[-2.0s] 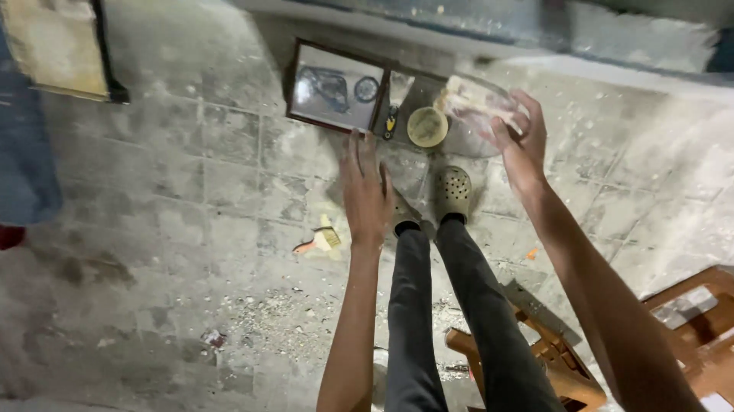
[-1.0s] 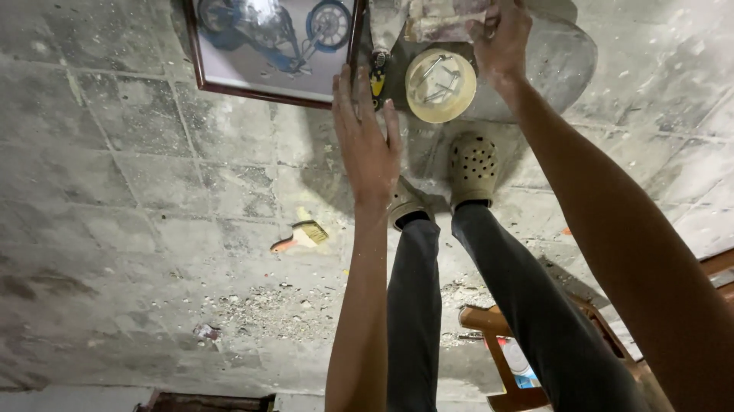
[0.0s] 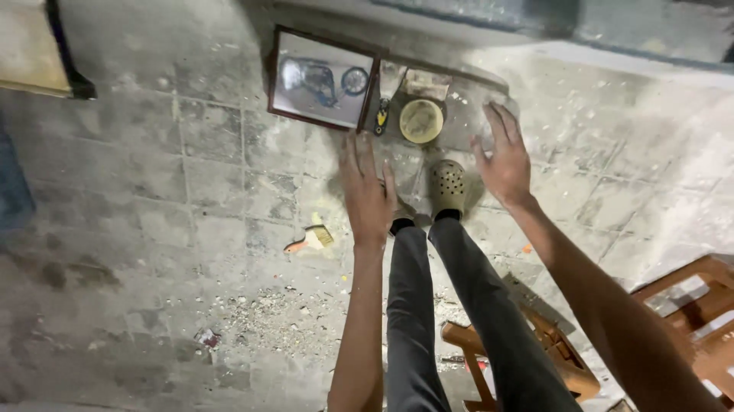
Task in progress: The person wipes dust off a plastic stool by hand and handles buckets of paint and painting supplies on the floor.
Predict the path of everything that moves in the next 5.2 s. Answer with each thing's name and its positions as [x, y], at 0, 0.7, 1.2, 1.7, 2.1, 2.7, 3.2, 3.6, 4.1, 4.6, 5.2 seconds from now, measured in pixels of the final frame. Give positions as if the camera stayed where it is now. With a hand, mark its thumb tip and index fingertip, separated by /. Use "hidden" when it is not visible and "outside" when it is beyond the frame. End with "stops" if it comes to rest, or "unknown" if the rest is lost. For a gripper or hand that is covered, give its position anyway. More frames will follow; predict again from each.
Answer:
left hand: [387, 160]/[364, 130] outside unknown
right hand: [473, 138]/[488, 103] outside unknown

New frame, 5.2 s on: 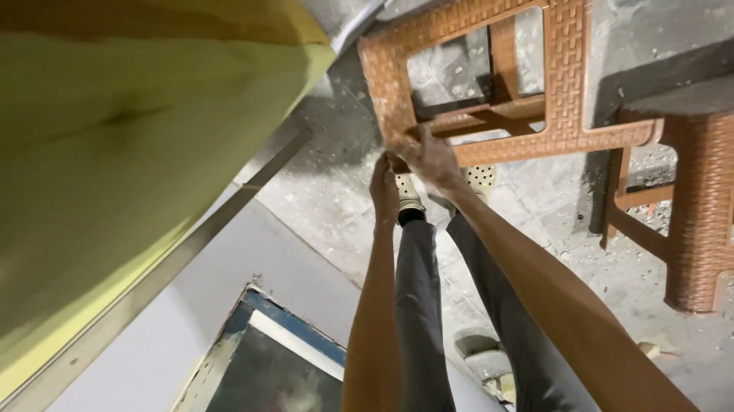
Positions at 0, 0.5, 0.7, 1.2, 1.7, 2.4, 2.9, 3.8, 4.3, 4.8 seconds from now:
brown plastic stool: [476, 80] [538, 160] [550, 222] [607, 319] [609, 387] outside outside outside [469, 395] [463, 388]
left hand: [388, 173]/[385, 153] [384, 210]/[367, 192] [377, 252]/[395, 229] [396, 348]/[420, 304] outside outside outside outside outside outside/[490, 403]
right hand: [395, 142]/[408, 136] [524, 252]/[534, 234] [652, 383]/[625, 327] outside outside outside outside outside [471, 385]/[454, 363] [468, 395]/[442, 374]

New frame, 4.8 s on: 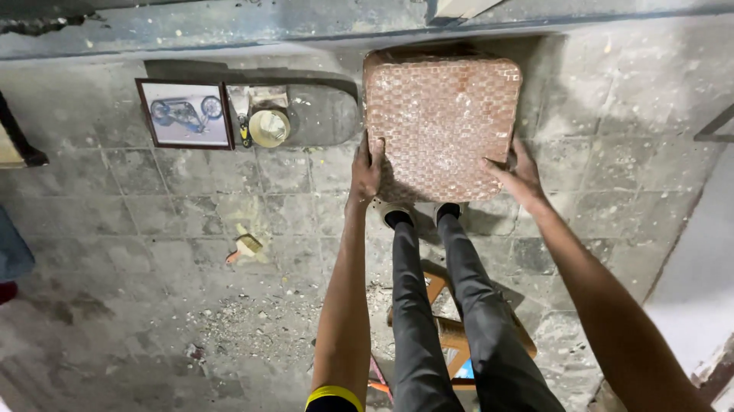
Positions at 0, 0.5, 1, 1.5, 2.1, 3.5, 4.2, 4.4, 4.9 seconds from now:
left hand: [380, 143]/[366, 129] [378, 140]/[363, 129] [384, 138]/[357, 117] [405, 116]/[394, 89] [362, 186]/[336, 166] [380, 276]/[329, 253] outside outside outside
right hand: [482, 160]/[501, 132] [498, 101]/[535, 78] [513, 105]/[542, 79] [469, 163]/[484, 132] [521, 132]/[537, 105] [441, 287]/[454, 228] outside outside outside

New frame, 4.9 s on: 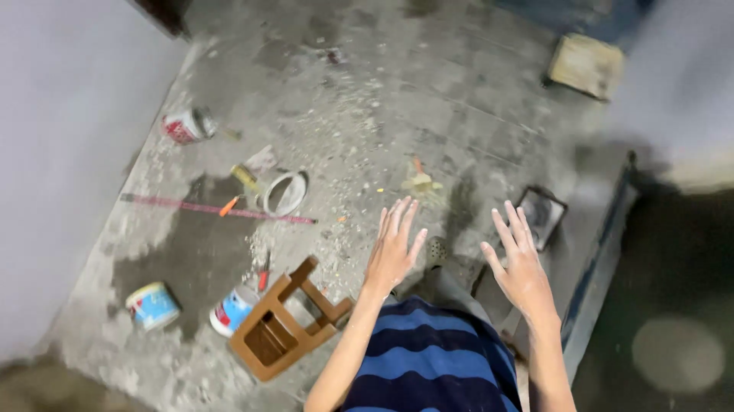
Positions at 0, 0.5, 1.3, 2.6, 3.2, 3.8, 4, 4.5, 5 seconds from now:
brown plastic stool: [287, 323] [287, 323] [287, 323] [287, 323] [293, 308] [253, 379] outside outside outside
left hand: [424, 232]/[413, 201] [375, 244]/[349, 232] [248, 386]/[233, 393] [287, 351]/[292, 372] [307, 329]/[313, 345] [287, 387]/outside outside outside [462, 395]/[517, 403]
right hand: [483, 246]/[495, 210] [427, 192]/[406, 168] [251, 298]/[224, 289] [265, 317]/[242, 308] [283, 300]/[265, 292] [242, 345]/[215, 348] [230, 375]/[200, 385] outside outside

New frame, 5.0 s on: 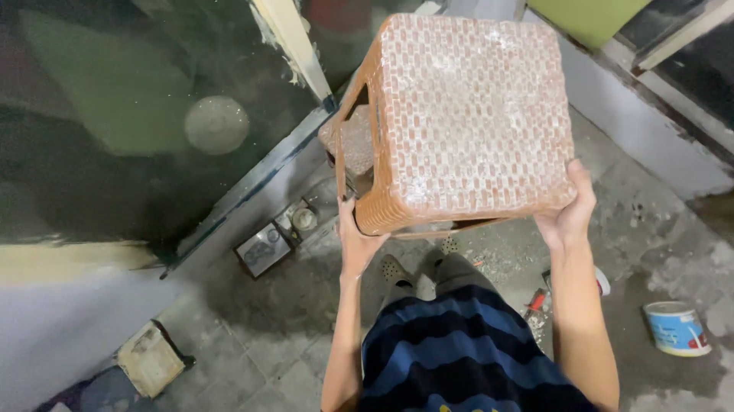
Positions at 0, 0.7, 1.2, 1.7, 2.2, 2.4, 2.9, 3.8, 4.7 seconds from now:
brown plastic stool: [459, 128] [542, 82] [479, 70] [426, 57] [403, 81] [394, 89] [388, 105] [389, 86] [389, 86]
left hand: [394, 229]/[354, 198] [503, 141]/[463, 141] [466, 122]/[428, 127] [413, 98]/[379, 104] [392, 109]/[373, 120] [384, 111]/[368, 125] [382, 149]/[361, 151] [389, 146]/[369, 134] [380, 138]/[369, 127]
right hand: [576, 165]/[550, 149] [613, 123]/[584, 112] [537, 97]/[518, 93] [480, 86]/[468, 84] [449, 105]/[446, 107] [437, 113]/[439, 117] [427, 120]/[426, 116] [406, 75]/[405, 62] [410, 64]/[415, 67]

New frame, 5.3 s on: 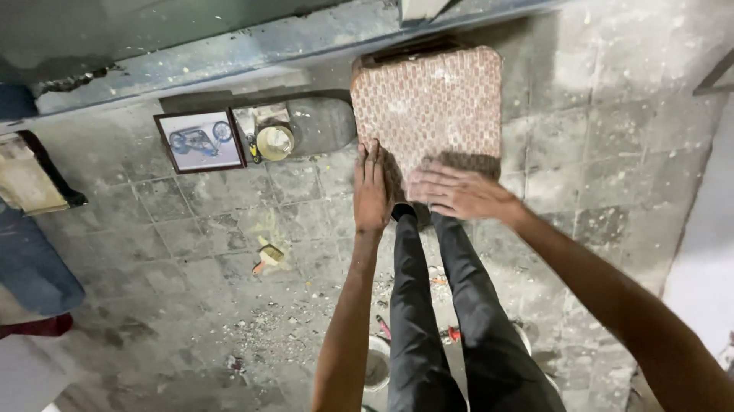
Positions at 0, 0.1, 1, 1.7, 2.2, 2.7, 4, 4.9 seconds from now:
left hand: [386, 175]/[380, 146] [387, 174]/[380, 143] [376, 166]/[356, 141] [395, 162]/[376, 128] [433, 123]/[425, 100] [370, 155]/[349, 139] [424, 200]/[419, 174] [373, 146]/[355, 145]
right hand: [473, 122]/[479, 97] [490, 116]/[501, 93] [499, 111]/[500, 92] [500, 55]/[513, 19] [501, 103]/[522, 71] [471, 100]/[469, 81] [533, 133]/[554, 97] [486, 108]/[495, 98]

